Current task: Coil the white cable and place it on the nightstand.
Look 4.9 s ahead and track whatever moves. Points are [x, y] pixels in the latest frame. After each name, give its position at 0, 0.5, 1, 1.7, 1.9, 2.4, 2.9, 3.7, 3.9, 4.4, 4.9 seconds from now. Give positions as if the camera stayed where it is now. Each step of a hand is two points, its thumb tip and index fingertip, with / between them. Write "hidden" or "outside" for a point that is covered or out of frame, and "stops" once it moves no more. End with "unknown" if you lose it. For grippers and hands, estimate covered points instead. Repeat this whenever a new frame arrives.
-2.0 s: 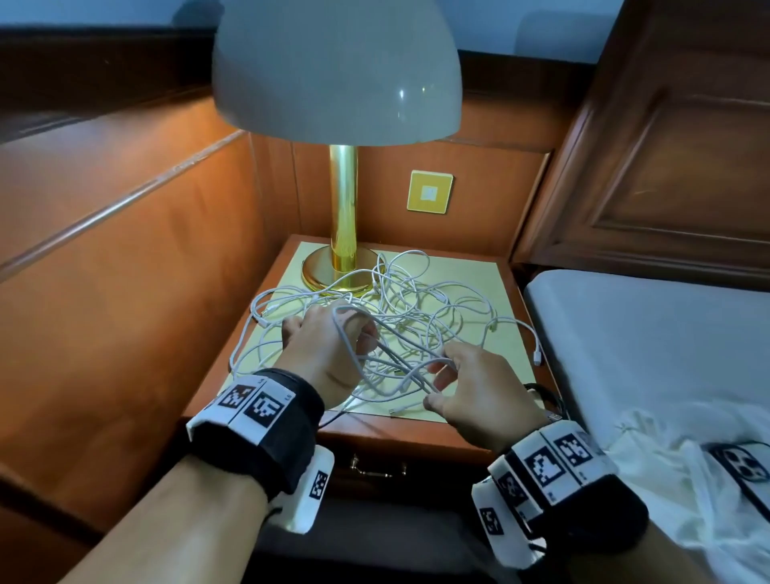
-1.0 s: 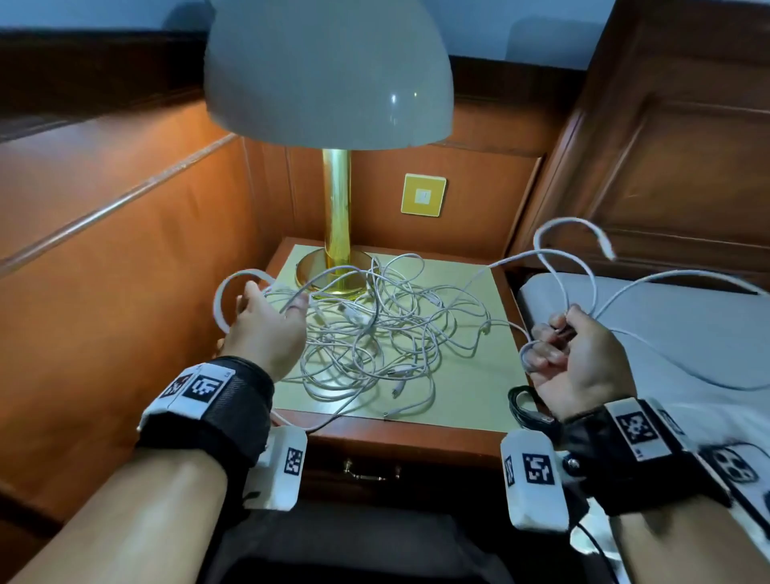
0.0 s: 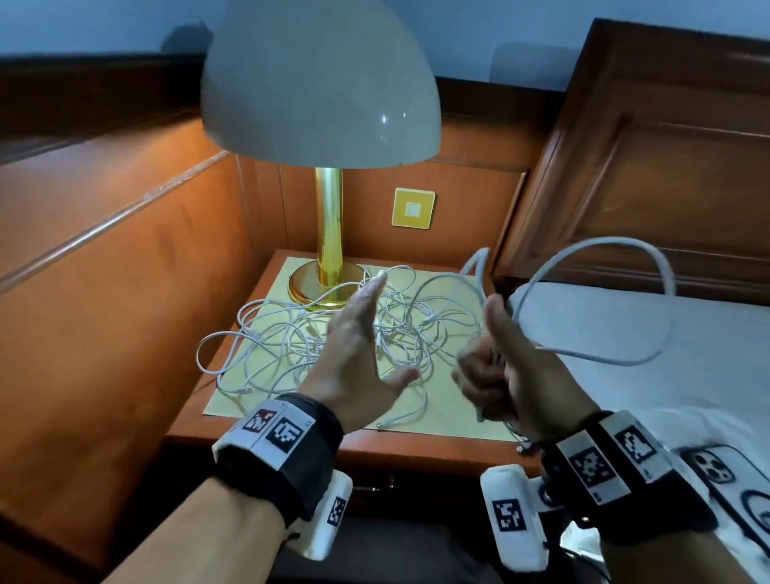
white cable: [523, 307] [532, 314] [529, 326] [537, 426] outside outside [330, 564] outside outside outside outside
left hand: [419, 371]/[384, 272] [388, 344]/[395, 351] [438, 368]/[435, 387] [364, 281]/[369, 249] [294, 404]/[337, 421] outside [297, 546]/[257, 578] outside/[378, 568] [354, 583]/[377, 582] [351, 562]/outside [342, 551]/[357, 538]
right hand: [503, 301]/[509, 375] [536, 293]/[567, 383] [543, 303]/[575, 391] [523, 398]/[494, 475] [415, 553]/outside outside outside outside outside outside outside

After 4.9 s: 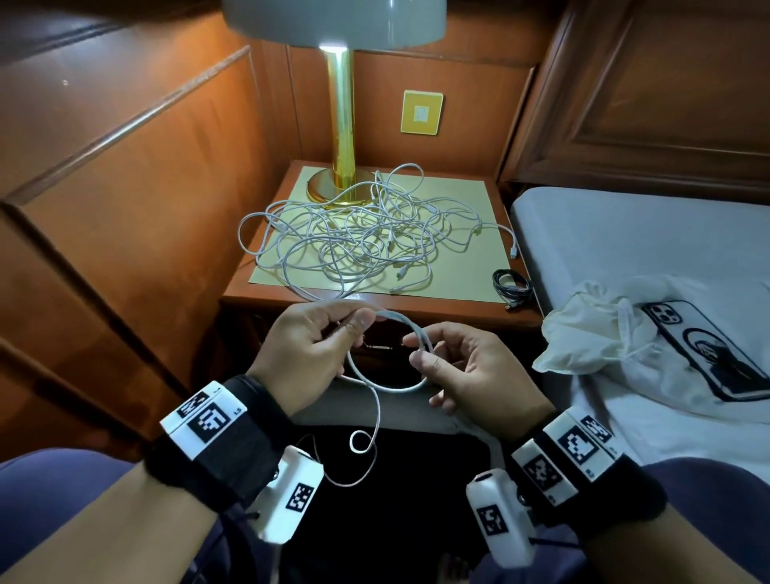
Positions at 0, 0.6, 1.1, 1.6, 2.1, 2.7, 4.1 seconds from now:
white cable: [387, 355] [421, 329] [451, 290] [431, 334] [416, 358] [420, 342] [407, 346]
left hand: [367, 312]/[377, 313] [367, 318]/[383, 329] [352, 317]/[347, 325] [408, 356]/[401, 367] [395, 327]/[411, 319] [394, 328]/[379, 321] [417, 365]/[393, 372]
right hand: [415, 353]/[407, 348] [462, 311]/[443, 320] [490, 298]/[467, 307] [435, 336]/[427, 353] [444, 326]/[436, 349] [454, 315]/[438, 337] [414, 346]/[402, 369]

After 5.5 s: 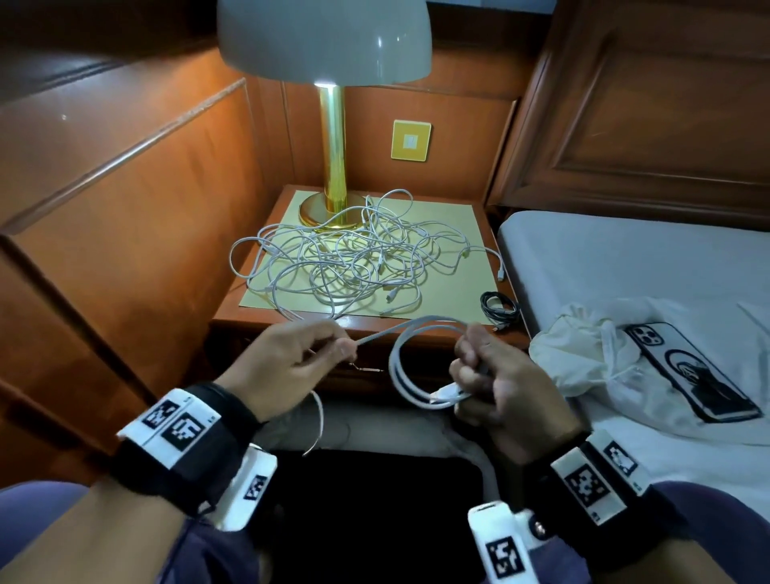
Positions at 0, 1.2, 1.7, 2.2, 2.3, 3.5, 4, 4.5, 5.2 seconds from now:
white cable: [426, 360] [408, 370] [408, 397] [474, 329] [468, 330] [450, 351] [478, 326] [427, 359] [413, 419]
left hand: [355, 343]/[353, 357] [395, 379]/[386, 377] [364, 347]/[361, 347] [354, 362]/[346, 371] [373, 380]/[362, 386] [306, 329]/[301, 320] [351, 378]/[360, 376] [397, 402]/[407, 411] [361, 346]/[369, 336]
right hand: [473, 321]/[476, 358] [426, 359]/[429, 392] [430, 366]/[460, 392] [510, 313]/[509, 348] [497, 320]/[486, 351] [485, 323]/[497, 360] [520, 308]/[512, 349] [430, 360]/[438, 386] [428, 359]/[463, 406]

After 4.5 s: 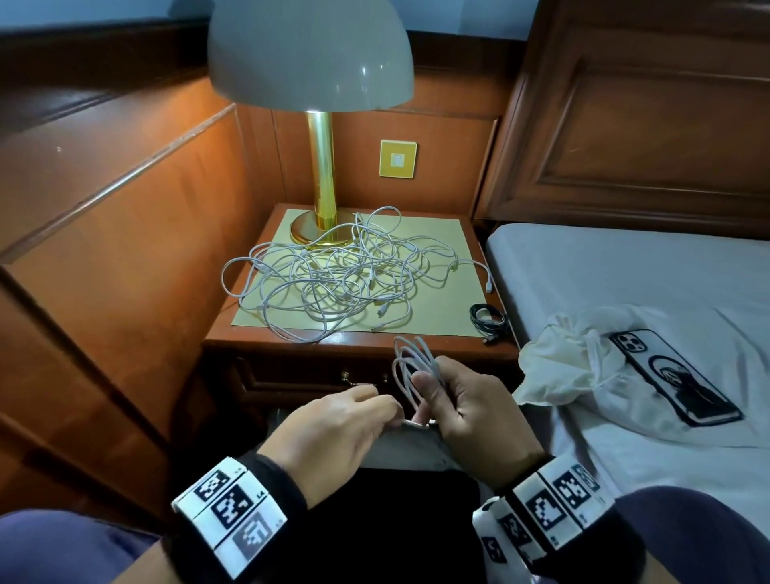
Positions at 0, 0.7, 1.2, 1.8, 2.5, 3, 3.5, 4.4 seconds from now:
white cable: [416, 373] [404, 434] [399, 409] [411, 384] [442, 350] [473, 294] [466, 279] [491, 277]
left hand: [388, 417]/[398, 425] [352, 362]/[359, 352] [385, 383]/[397, 399] [377, 406]/[396, 378] [370, 349]/[384, 348] [464, 280]/[466, 328] [461, 299]/[446, 281] [475, 286]/[478, 273]
right hand: [419, 374]/[428, 400] [417, 373]/[452, 419] [414, 362]/[415, 421] [435, 345]/[417, 385] [497, 310]/[491, 367] [532, 239]/[515, 313] [497, 253]/[481, 288] [526, 263]/[498, 294]

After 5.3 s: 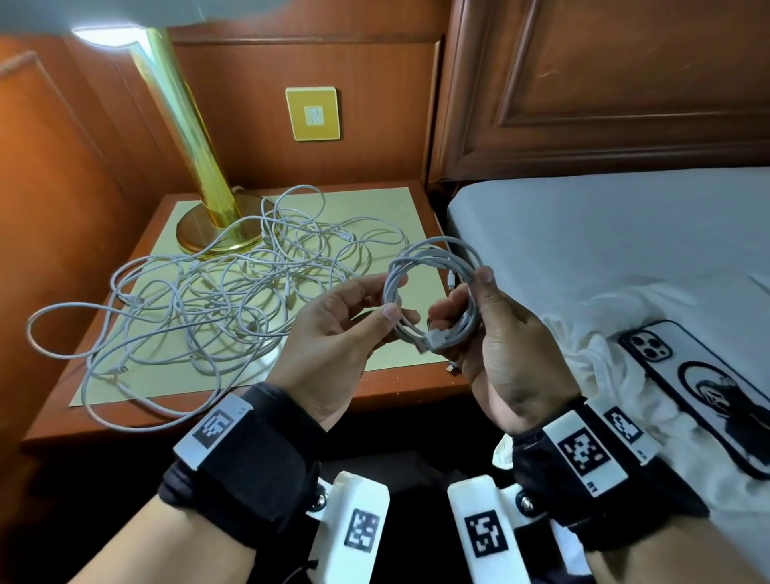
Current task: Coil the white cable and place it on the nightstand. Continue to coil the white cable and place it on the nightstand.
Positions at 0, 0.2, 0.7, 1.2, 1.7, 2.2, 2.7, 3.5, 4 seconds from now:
white cable: [432, 294] [428, 294] [411, 293] [426, 306] [442, 331] [420, 332] [415, 318] [487, 284] [464, 254]
tangle of white cables: [229, 295] [229, 295] [229, 295] [229, 295] [229, 295] [229, 295] [229, 295] [229, 295] [261, 261]
left hand: [399, 310]/[403, 283] [403, 310]/[399, 286] [375, 311]/[376, 290] [409, 331]/[411, 297] [434, 351]/[445, 319] [406, 286]/[405, 320] [381, 286]/[401, 322] [412, 269]/[422, 280] [391, 278]/[389, 286]
right hand: [486, 268]/[443, 300] [466, 264]/[443, 292] [417, 323]/[426, 282] [449, 312]/[430, 296] [446, 328]/[426, 336] [426, 327]/[406, 343] [433, 328]/[429, 299] [527, 287]/[518, 273] [501, 255]/[495, 251]

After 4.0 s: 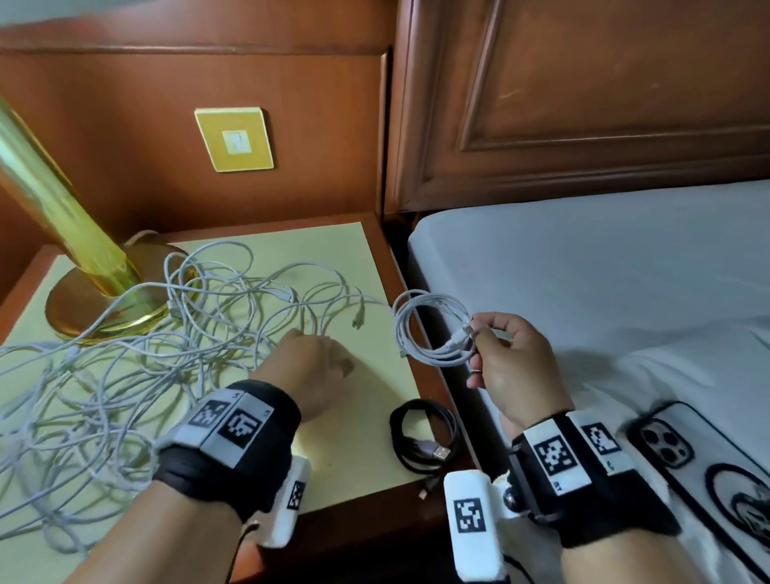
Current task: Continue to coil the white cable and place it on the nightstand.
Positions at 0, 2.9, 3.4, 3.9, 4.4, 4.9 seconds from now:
white cable: [433, 328] [245, 465] stops
tangle of white cables: [150, 367] outside outside outside outside [32, 468]
right hand: [477, 324]/[470, 320] [65, 428]/[81, 437] [132, 452]/[97, 368] outside outside [69, 383]/[14, 428]

